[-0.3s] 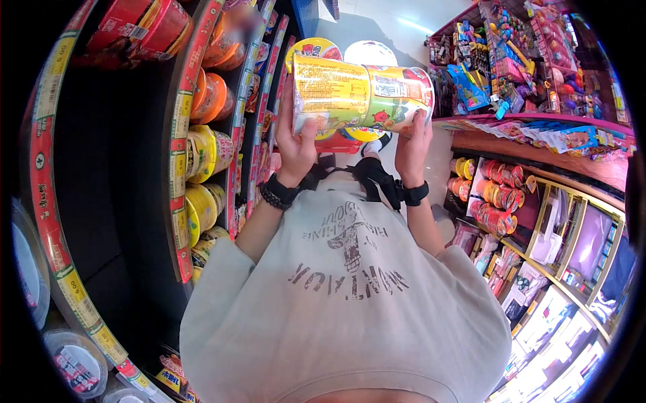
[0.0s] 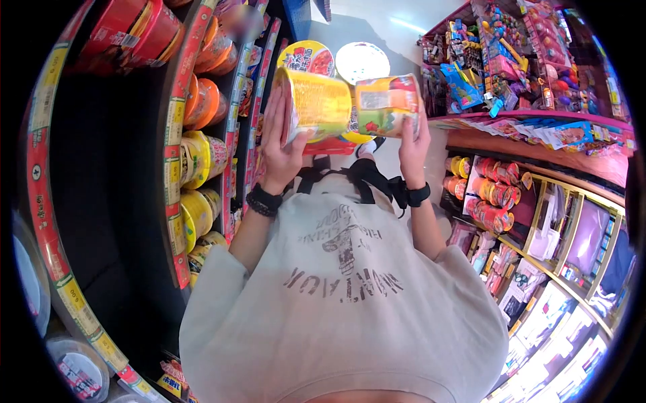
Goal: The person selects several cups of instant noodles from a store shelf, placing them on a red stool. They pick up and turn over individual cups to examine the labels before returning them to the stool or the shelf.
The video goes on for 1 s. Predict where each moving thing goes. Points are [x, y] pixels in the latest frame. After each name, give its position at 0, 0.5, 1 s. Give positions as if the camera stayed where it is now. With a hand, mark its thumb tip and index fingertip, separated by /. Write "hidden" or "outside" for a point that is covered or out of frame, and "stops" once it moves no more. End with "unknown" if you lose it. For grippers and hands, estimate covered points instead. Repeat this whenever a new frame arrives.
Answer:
yellow instant noodle cup: [315, 105] [305, 125] [309, 123]
green and orange noodle cup with yellow lid: [388, 106] [370, 122] [363, 120]
left hand: [303, 128]/[281, 93] [314, 152]/[314, 122] [315, 149]/[316, 122]
right hand: [403, 119]/[409, 100] [362, 144]/[366, 116] [352, 147]/[351, 119]

